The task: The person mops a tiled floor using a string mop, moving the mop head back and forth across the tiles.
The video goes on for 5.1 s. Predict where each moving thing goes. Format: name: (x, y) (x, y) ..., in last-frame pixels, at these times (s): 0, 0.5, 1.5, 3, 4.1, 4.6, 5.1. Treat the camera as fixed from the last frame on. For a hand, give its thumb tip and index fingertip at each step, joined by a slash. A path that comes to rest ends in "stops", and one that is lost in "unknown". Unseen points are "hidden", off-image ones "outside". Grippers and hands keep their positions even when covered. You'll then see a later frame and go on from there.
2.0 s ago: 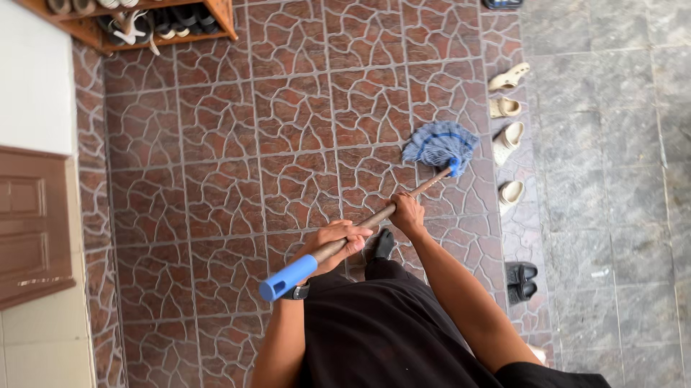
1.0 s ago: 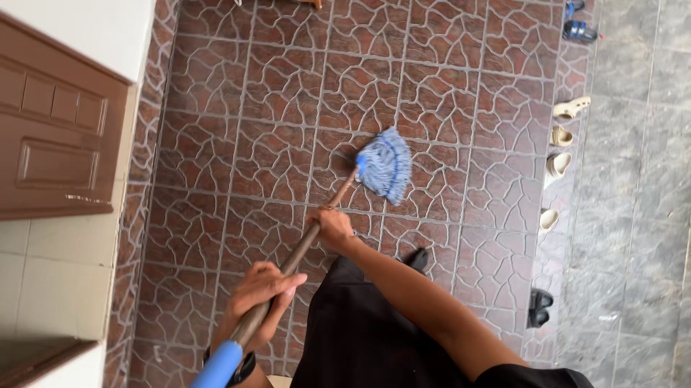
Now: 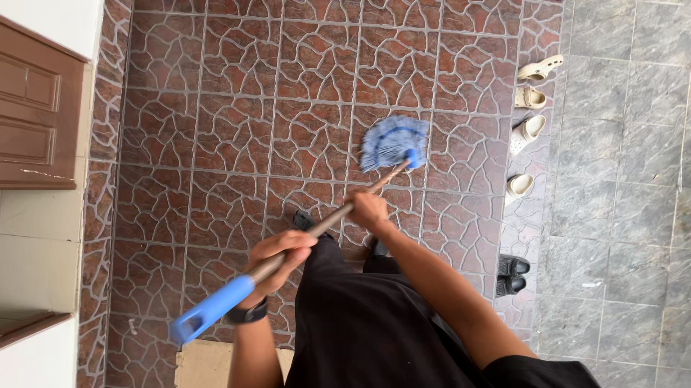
blue string mop: (337, 216) (391, 234) (211, 334) outside outside outside outside
left hand: (306, 252)/(310, 242) (372, 263)/(377, 254) outside outside outside outside outside
right hand: (346, 209)/(345, 204) (398, 223)/(401, 221) (224, 302)/(232, 295) (369, 336)/(374, 338) outside outside outside

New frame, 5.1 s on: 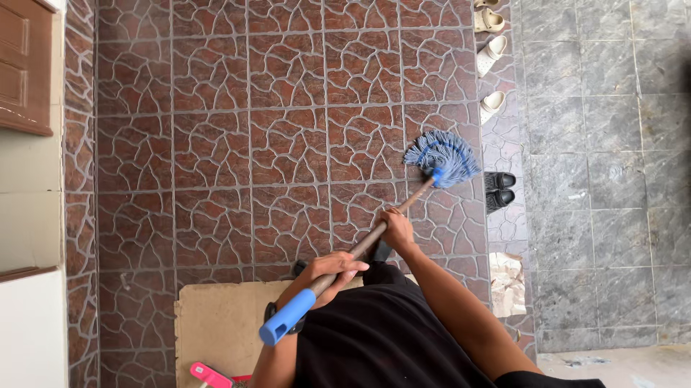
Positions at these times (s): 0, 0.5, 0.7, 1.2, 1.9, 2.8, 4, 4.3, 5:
blue string mop: (376, 233) (263, 282) (230, 296) (235, 274) (356, 196) (246, 273) (326, 322) (396, 315) (307, 345)
left hand: (357, 272)/(367, 265) (222, 351)/(229, 341) (192, 373)/(195, 358) (207, 336)/(193, 304) (333, 222)/(335, 205) (197, 334)/(202, 323) outside/(289, 387) (381, 378)/(380, 374) outside
right hand: (380, 226)/(380, 223) (279, 262)/(278, 259) (251, 275)/(249, 272) (248, 264)/(251, 262) (364, 199)/(365, 196) (268, 256)/(266, 254) (338, 299)/(335, 295) (399, 286)/(401, 283) (312, 311)/(319, 309)

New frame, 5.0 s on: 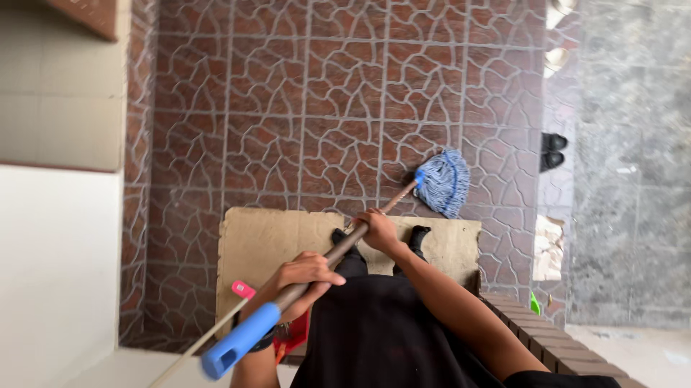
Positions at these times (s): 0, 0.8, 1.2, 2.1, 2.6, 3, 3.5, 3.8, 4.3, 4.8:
blue string mop: (355, 235) (269, 276) (352, 253) (510, 255) (528, 237) (547, 187) (471, 167) (441, 172) (465, 101) (430, 87)
left hand: (328, 281)/(337, 282) (241, 361)/(246, 350) (324, 318)/(333, 315) (524, 272)/(541, 274) (541, 236)/(554, 238) (562, 200)/(584, 198) (504, 202)/(527, 198) (468, 209)/(497, 196) (466, 98)/(478, 91) (411, 81)/(419, 74)
right hand: (354, 222)/(360, 222) (266, 267)/(282, 265) (340, 243)/(352, 244) (493, 237)/(493, 250) (513, 230)/(512, 243) (519, 178)/(522, 188) (434, 159)/(439, 155) (403, 173)/(412, 176) (449, 123)/(448, 108) (428, 105)/(426, 97)

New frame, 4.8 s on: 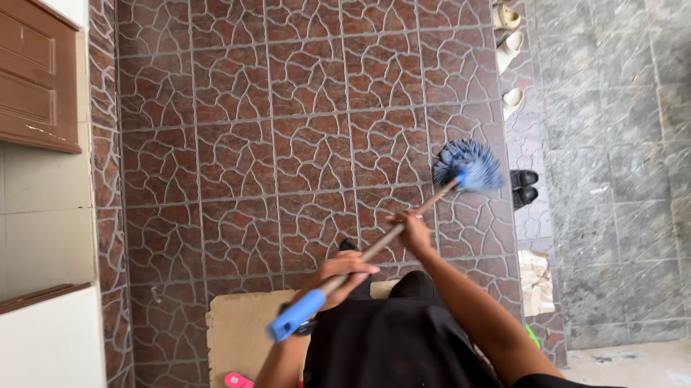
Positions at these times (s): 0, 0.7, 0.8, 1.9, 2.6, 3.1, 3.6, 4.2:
blue string mop: (390, 235) (281, 257) (299, 248) (379, 159) (198, 172) (186, 166) (280, 129) (380, 65)
left hand: (367, 276)/(374, 273) (278, 307)/(289, 292) (293, 293)/(302, 278) (362, 173)/(369, 164) (186, 198)/(187, 179) (133, 198)/(135, 182) (248, 144)/(250, 134) (358, 45)/(361, 36)
right hand: (393, 225)/(389, 217) (273, 254)/(283, 247) (287, 247)/(301, 244) (378, 160)/(387, 162) (200, 175)/(218, 175) (199, 177)/(217, 175) (291, 136)/(302, 138) (389, 80)/(397, 82)

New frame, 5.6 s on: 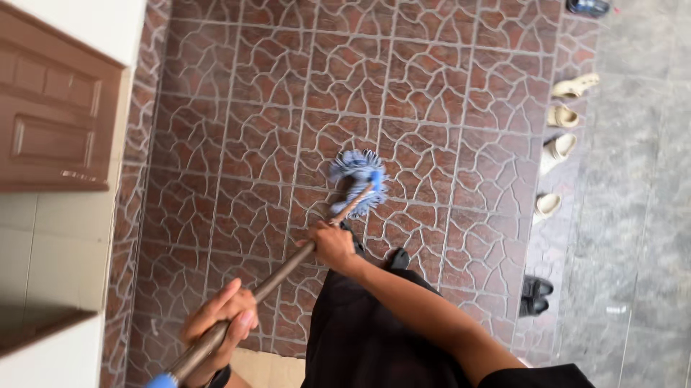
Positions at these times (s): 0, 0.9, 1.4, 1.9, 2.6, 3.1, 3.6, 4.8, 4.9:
blue string mop: (302, 254) (415, 207) (297, 212) (267, 209) (380, 186) (470, 177) (421, 144) (300, 115) (318, 115)
left hand: (242, 313)/(228, 282) (402, 234)/(413, 229) (272, 259)/(283, 252) (252, 262)/(257, 246) (361, 214)/(370, 203) (463, 187)/(472, 184) (409, 147)/(420, 144) (260, 145)/(243, 109) (277, 139)/(263, 105)
right hand: (305, 247)/(305, 241) (413, 201)/(413, 198) (294, 202)/(305, 204) (264, 204)/(274, 201) (372, 185)/(377, 184) (462, 176)/(467, 176) (414, 149)/(418, 150) (291, 123)/(308, 130) (311, 122)/(323, 128)

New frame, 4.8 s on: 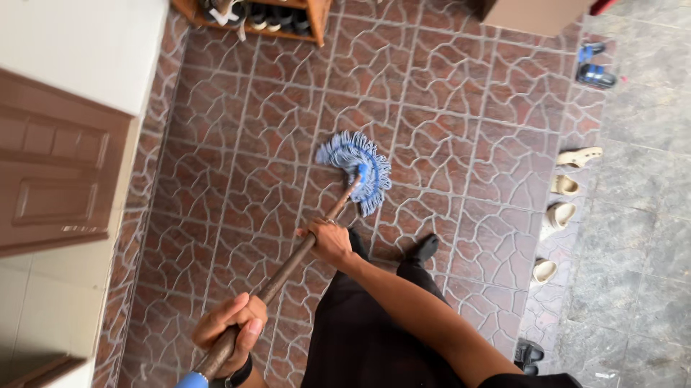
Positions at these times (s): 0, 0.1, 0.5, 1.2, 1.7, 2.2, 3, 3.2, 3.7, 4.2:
blue string mop: (304, 247) (324, 247) (424, 237) (443, 223) (317, 192) (271, 174) (437, 171) (476, 170) (468, 157) (355, 119)
left hand: (255, 320)/(240, 292) (276, 313)/(263, 286) (392, 268)/(396, 240) (429, 243)/(444, 238) (286, 229)/(298, 220) (253, 209)/(252, 194) (426, 187)/(436, 175) (474, 181)/(484, 169) (463, 157)/(472, 151) (335, 126)/(347, 113)
right hand: (296, 233)/(312, 237) (316, 231)/(328, 235) (410, 229)/(417, 230) (430, 215)/(432, 217) (312, 184)/(320, 188) (266, 174)/(282, 173) (422, 170)/(427, 172) (463, 172)/(462, 168) (458, 163)/(461, 163) (350, 126)/(359, 131)

